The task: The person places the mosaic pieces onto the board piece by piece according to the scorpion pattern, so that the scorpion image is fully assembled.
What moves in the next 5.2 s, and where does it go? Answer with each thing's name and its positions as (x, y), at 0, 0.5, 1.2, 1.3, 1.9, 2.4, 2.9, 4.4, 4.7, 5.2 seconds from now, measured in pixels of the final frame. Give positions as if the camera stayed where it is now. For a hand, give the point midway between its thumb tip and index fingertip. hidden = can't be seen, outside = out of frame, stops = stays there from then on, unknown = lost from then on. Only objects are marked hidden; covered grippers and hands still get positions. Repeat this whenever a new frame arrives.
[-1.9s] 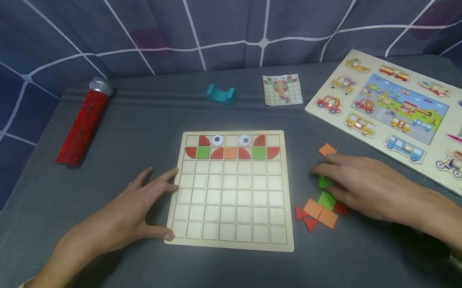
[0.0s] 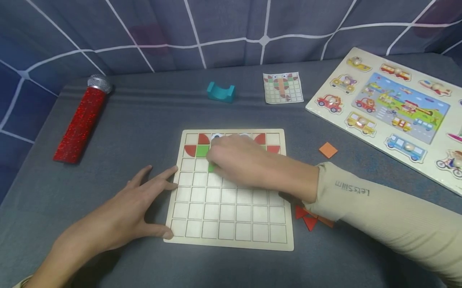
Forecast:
orange square tile: (313, 209) (313, 209) (313, 209) (313, 209) (313, 209) (314, 208) (307, 202) (231, 166) stops
right hand: (216, 168) (214, 170) (227, 176) (230, 176) (278, 190) (303, 212) (302, 207) (233, 168) (227, 165) (226, 166)

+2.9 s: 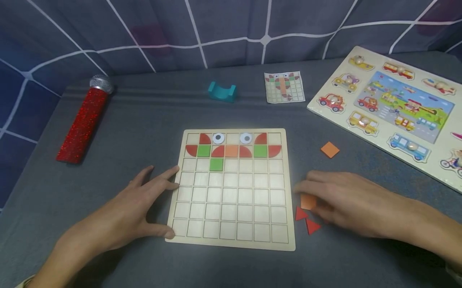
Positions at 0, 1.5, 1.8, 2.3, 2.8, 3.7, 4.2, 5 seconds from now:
orange square tile: (308, 202) (232, 166) stops
right hand: (303, 207) (234, 168) (228, 164) (227, 165) (231, 169) (286, 185) (324, 200) (323, 201)

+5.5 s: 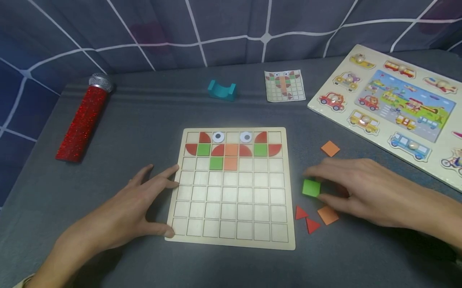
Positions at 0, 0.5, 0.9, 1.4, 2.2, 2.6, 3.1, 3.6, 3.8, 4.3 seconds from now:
green square tile: (311, 188) (271, 174) (252, 169) (245, 165) stops
red quarter-circle tile: (348, 209) (348, 209) (348, 209) (348, 209) (348, 209) (348, 209) (348, 209) (348, 209) (353, 211) (360, 215)
right hand: (311, 191) (271, 179) (253, 171) (246, 167) (247, 169) (257, 171) (296, 188) (338, 215) (348, 223) (353, 228)

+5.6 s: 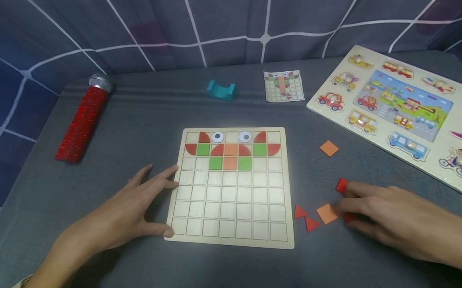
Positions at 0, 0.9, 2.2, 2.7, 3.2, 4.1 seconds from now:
red quarter-circle tile: (349, 217) (333, 202) (218, 182) (213, 179) (215, 178) (216, 176)
right hand: (343, 227) (327, 207) (216, 186) (214, 182) (212, 184) (223, 184)

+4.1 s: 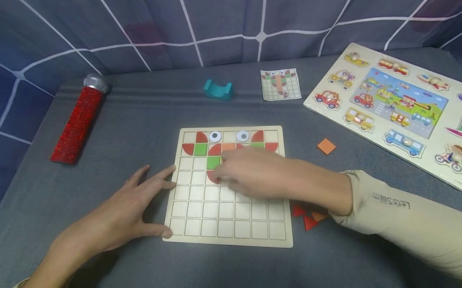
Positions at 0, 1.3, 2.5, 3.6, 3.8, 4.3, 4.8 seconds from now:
orange square tile: (319, 215) (320, 213) (307, 207) (229, 179) stops
right hand: (221, 184) (318, 219) (305, 216) (228, 181) (226, 181) (223, 181) (242, 178)

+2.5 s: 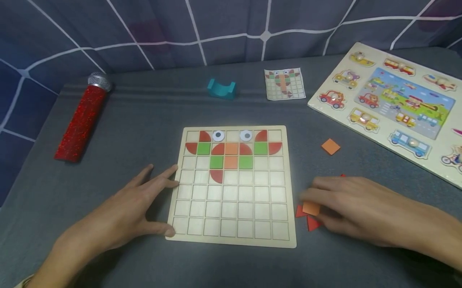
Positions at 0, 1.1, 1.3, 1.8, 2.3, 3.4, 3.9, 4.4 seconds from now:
orange square tile: (311, 208) (232, 179) stops
red quarter-circle tile: (344, 175) (344, 175) (344, 175) (344, 175) hidden (345, 185) (339, 184) (300, 182)
right hand: (309, 217) (231, 180) (229, 180) (226, 181) (245, 178) (338, 191) (332, 190) (293, 190)

